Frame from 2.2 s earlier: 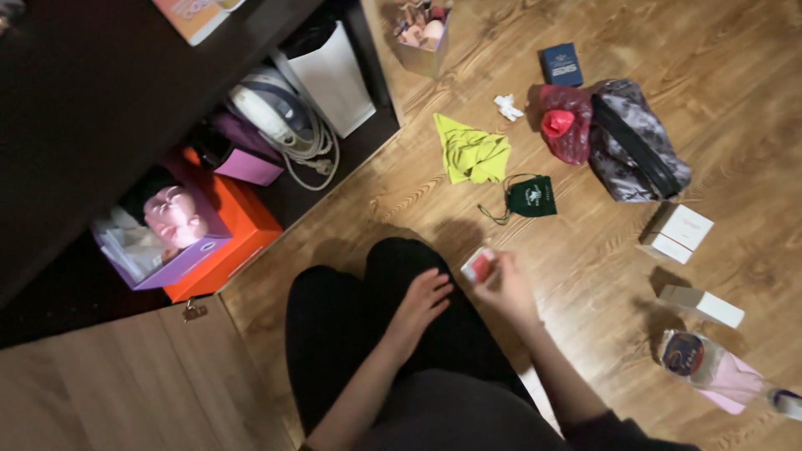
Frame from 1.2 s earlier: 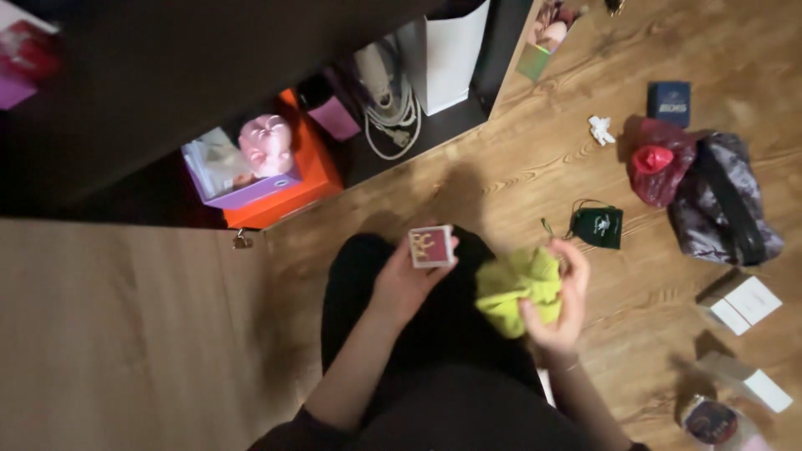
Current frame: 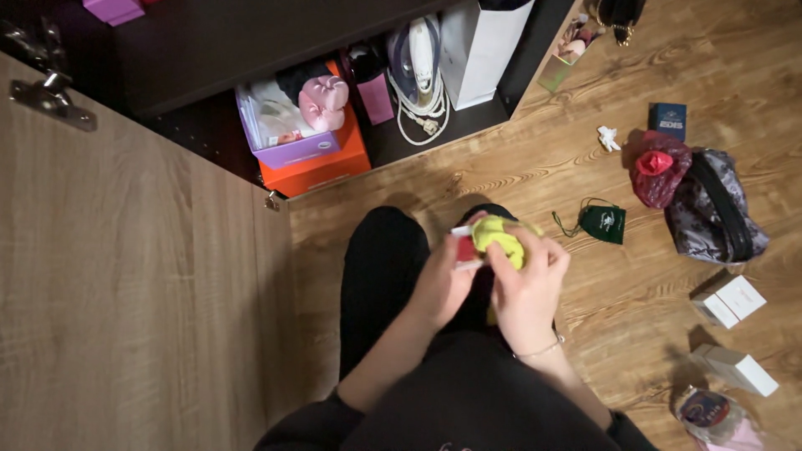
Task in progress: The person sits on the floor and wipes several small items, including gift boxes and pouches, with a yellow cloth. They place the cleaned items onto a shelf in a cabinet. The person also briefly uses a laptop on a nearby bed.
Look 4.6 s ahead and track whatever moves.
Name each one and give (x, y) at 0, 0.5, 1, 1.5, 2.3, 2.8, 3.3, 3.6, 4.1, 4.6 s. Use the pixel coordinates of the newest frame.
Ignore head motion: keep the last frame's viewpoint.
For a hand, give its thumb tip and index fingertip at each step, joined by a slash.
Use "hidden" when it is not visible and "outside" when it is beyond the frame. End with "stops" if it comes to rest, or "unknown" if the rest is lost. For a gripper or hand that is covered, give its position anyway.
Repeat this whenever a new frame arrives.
small white jewelry box with red insert: (466, 248) (459, 233) (454, 230) (454, 236) (457, 238) (457, 241) (457, 244) (467, 231) (463, 244) (469, 245)
yellow cloth: (499, 241) (497, 241) (481, 247) (484, 247) (491, 241) (486, 237) (486, 238) (489, 252) (497, 232) (505, 239)
left hand: (450, 237)/(478, 220) (446, 228)/(484, 214) (428, 224)/(471, 207) (427, 225)/(462, 207) (431, 225)/(468, 209) (453, 234)/(484, 214) (446, 232)/(478, 216) (438, 230)/(473, 216) (444, 229)/(478, 210) (449, 232)/(478, 212)
right hand: (495, 272)/(485, 247) (487, 279)/(476, 252) (482, 284)/(469, 264) (481, 280)/(470, 257) (489, 275)/(476, 250) (482, 272)/(470, 250) (486, 274)/(471, 251) (477, 284)/(465, 264) (486, 267)/(478, 243) (500, 270)/(493, 238)

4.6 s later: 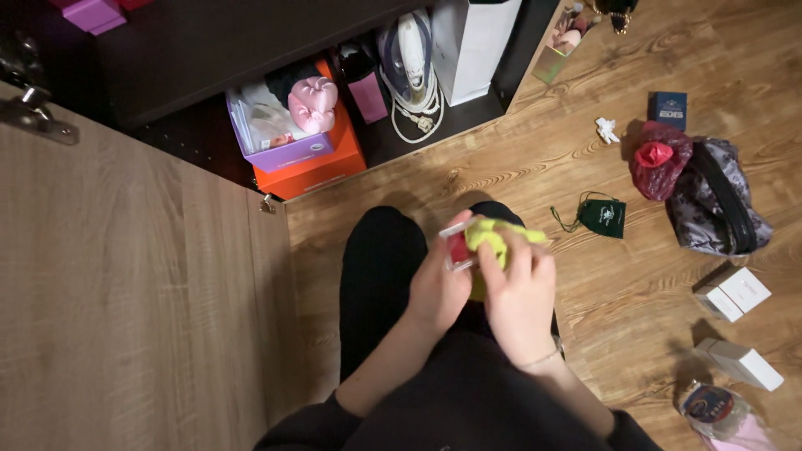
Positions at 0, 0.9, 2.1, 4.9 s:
small white jewelry box with red insert: (459, 247) (489, 258) (454, 247) hidden
yellow cloth: (494, 242) (535, 278) (513, 284) hidden
left hand: (438, 235)/(467, 213) (466, 249)/(504, 235) (434, 235)/(451, 217) outside
right hand: (490, 272)/(482, 240) (551, 279)/(548, 263) (554, 260)/(544, 252) outside

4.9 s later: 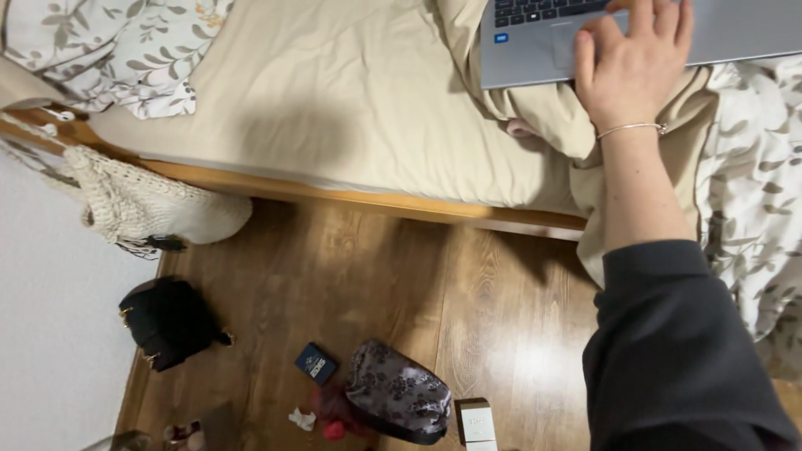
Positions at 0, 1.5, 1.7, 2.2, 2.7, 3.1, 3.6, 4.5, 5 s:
left hand: (387, 431)/(366, 394) (381, 120)/(350, 103) stops
right hand: (595, 49)/(597, 47) (552, 58)/outside (560, 59)/outside (565, 58)/(630, 0) (563, 54)/outside (566, 59)/outside (557, 63)/outside (564, 59)/outside (567, 59)/outside

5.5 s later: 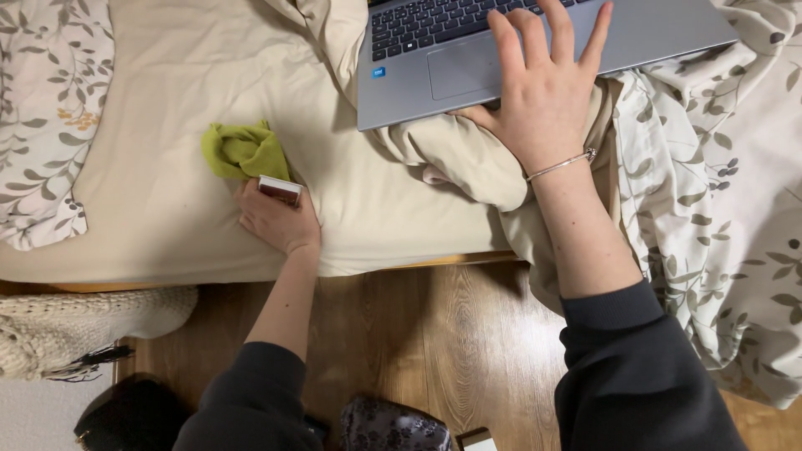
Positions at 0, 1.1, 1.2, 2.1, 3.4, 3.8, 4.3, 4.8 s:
small white jewelry box with red insert: (279, 190) (280, 191) (280, 190) (279, 191) (292, 253) outside outside hidden
yellow cloth: (244, 150) (245, 150) (245, 151) (245, 150) (322, 230) outside outside outside
left hand: (302, 189)/(257, 178) (302, 189)/(257, 179) (301, 188)/(257, 177) (302, 189)/(257, 178) (316, 266)/(288, 237) outside outside outside
right hand: (468, 106)/(507, 21) (470, 106)/(498, 27) (470, 106)/(498, 37) (470, 112)/(495, 45) unknown

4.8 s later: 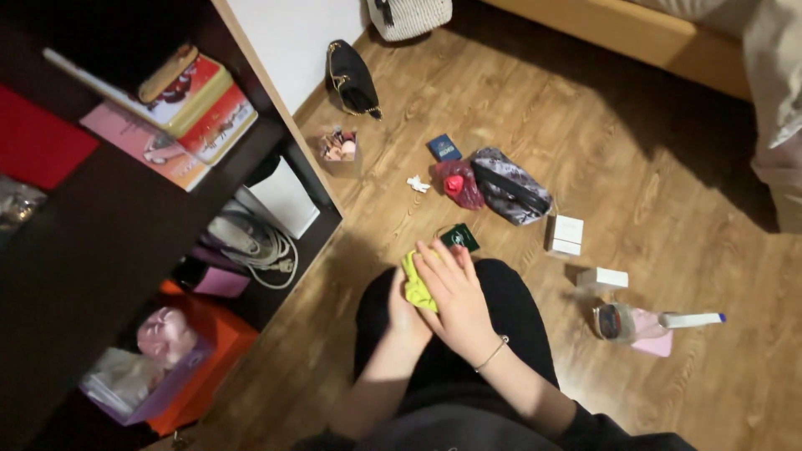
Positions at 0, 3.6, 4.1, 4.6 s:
small white jewelry box with red insert: hidden hidden (386, 218) (347, 272)
yellow cloth: (419, 283) (429, 222) (403, 192) (356, 260)
left hand: (404, 264)/(439, 249) (390, 219)/(419, 218) (375, 207)/(402, 194) (327, 248)/(361, 223)
right hand: (416, 305)/(416, 260) (470, 126)/(470, 92) (410, 211)/(393, 184) (372, 279)/(345, 248)

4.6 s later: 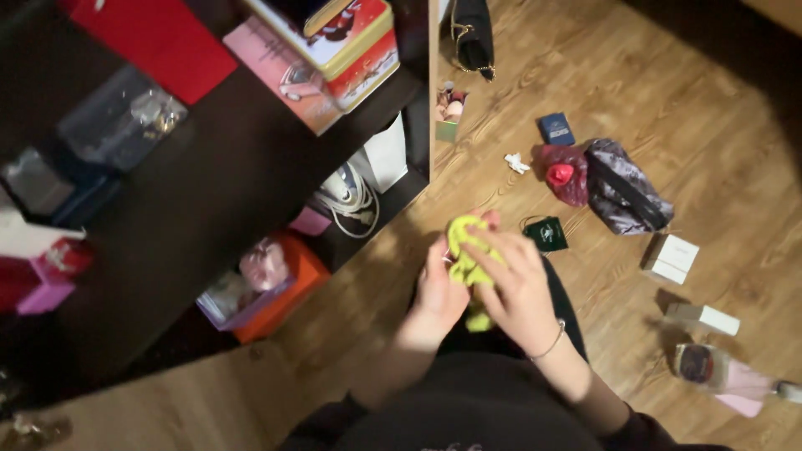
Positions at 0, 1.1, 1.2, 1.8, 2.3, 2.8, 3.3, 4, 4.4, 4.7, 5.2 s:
small white jewelry box with red insert: (449, 259) (489, 315) (482, 312) (193, 262) (66, 111) (83, 91) (83, 90) (76, 92) (29, 114) hidden hidden
yellow cloth: (471, 257) (530, 298) (471, 300) (254, 276) (133, 254) (139, 254) (140, 255) (136, 255) (141, 257) (316, 269) (550, 315)
left hand: (436, 231)/(474, 211) (482, 293)/(506, 276) (477, 293)/(496, 277) (253, 300)/(281, 272) (188, 263)/(156, 261) (194, 263)/(160, 261) (193, 264)/(159, 262) (187, 266)/(159, 265) (188, 268)/(167, 267) (341, 301)/(336, 279) (520, 314)/(518, 289)
right hand: (481, 279)/(466, 243) (540, 295)/(515, 262) (502, 300)/(473, 267) (247, 258)/(217, 235) (91, 125)/(85, 100) (114, 100)/(91, 78) (112, 102)/(85, 69) (116, 104)/(97, 86) (177, 183)/(159, 183) (441, 313)/(430, 298) (556, 312)/(562, 287)

